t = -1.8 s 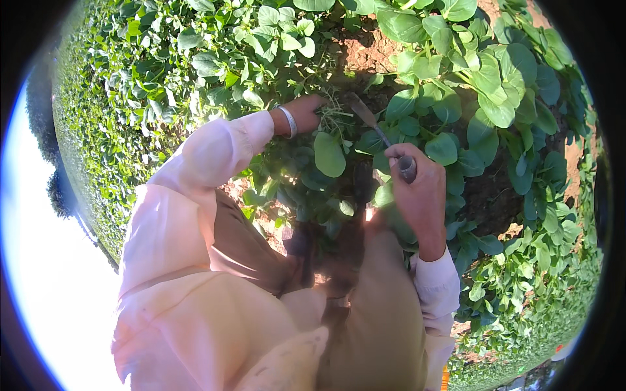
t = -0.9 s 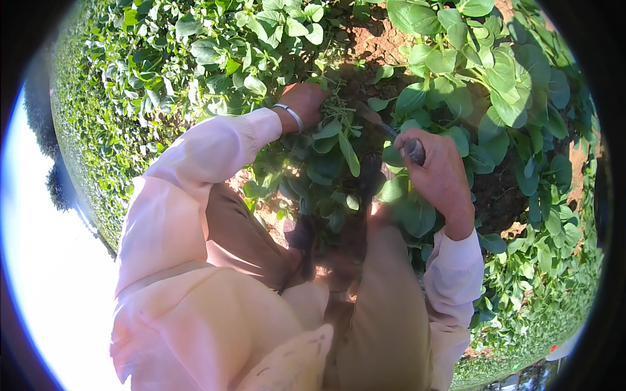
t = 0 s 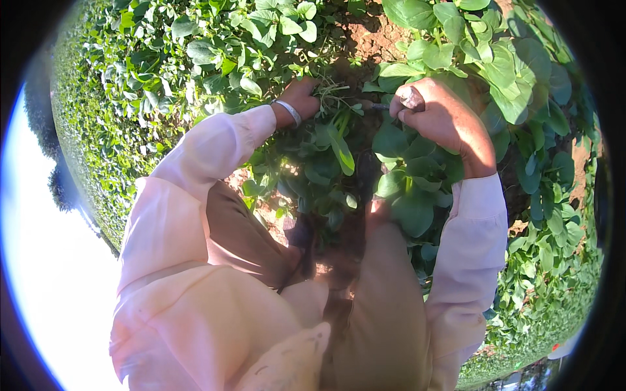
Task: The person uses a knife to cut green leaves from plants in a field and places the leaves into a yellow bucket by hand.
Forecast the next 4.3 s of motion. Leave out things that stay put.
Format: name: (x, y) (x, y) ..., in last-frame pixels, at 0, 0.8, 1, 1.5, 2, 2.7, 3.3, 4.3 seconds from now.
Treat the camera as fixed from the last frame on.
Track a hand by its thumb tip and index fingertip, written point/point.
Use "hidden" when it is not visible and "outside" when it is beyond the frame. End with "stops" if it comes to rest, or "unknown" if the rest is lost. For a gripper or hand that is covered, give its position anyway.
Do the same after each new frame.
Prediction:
narrow metal weeding knife with handle: (385, 105) (374, 98) (365, 79) (357, 67) (348, 48) (371, 56) (378, 22) (376, 0)
bunch of small green leafy stems: (331, 96) (332, 73) (334, 75) (327, 37) (322, 22) (326, 30) (328, 13) (335, 2)
left hand: (319, 100)/(326, 88) (309, 71)/(324, 51) (315, 85)/(325, 55) (302, 31)/(309, 16) (313, 26)/(306, 20) (306, 36)/(310, 18) (310, 15)/outside (313, 8)/outside
right hand: (410, 112)/(399, 114) (381, 130)/(377, 115) (366, 94)/(364, 83) (358, 99)/(362, 87) (349, 57)/(347, 48) (364, 69)/(366, 57) (364, 26)/(362, 20) (389, 22)/(388, 17)

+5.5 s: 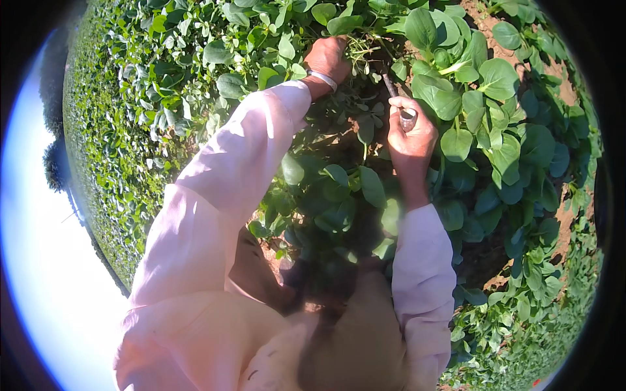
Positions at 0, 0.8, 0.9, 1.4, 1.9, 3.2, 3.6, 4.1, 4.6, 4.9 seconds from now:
narrow metal weeding knife with handle: (395, 96) (366, 115) (366, 115) (354, 118) (348, 128) (332, 129) (333, 98) (337, 57) (345, 130) (340, 140)
bunch of small green leafy stems: (358, 55) (319, 127) (318, 124) (325, 103) (321, 83) (296, 95) (299, 88) (310, 58) (173, 108) (301, 86)
left hand: (343, 62)/(344, 46) (291, 134)/(308, 118) (293, 130)/(309, 116) (305, 96)/(316, 84) (305, 75)/(318, 57) (276, 100)/(286, 73) (279, 88)/(281, 81) (297, 59)/(291, 49) (184, 109)/(182, 92) (283, 86)/(277, 78)
right hand: (393, 110)/(395, 102) (376, 146)/(375, 133) (376, 149)/(375, 135) (358, 147)/(357, 133) (352, 154)/(352, 141) (337, 146)/(334, 133) (340, 118)/(337, 106) (332, 62)/(329, 58) (361, 164)/(359, 151) (340, 144)/(337, 135)

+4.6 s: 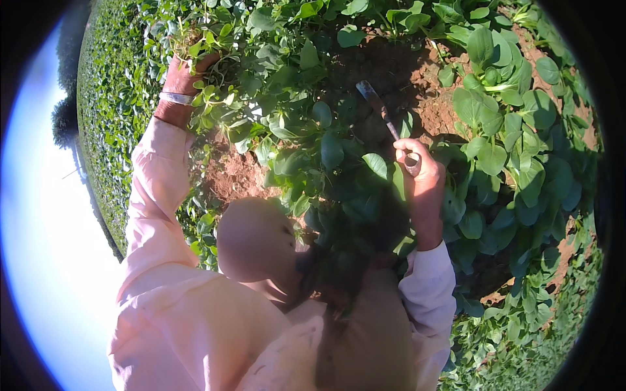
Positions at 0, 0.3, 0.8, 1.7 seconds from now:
narrow metal weeding knife with handle: (388, 122) (381, 131) (388, 103) (405, 206)
bunch of small green leafy stems: (211, 66) (350, 70) (340, 63) (364, 146)
left hand: (223, 69)/(225, 51) (332, 67)/(326, 58) (327, 60)/(323, 49) (349, 149)/(346, 136)
right hand: (397, 158)/(399, 146) (380, 135)/(378, 125) (395, 122)/(395, 114) (407, 234)/(410, 221)

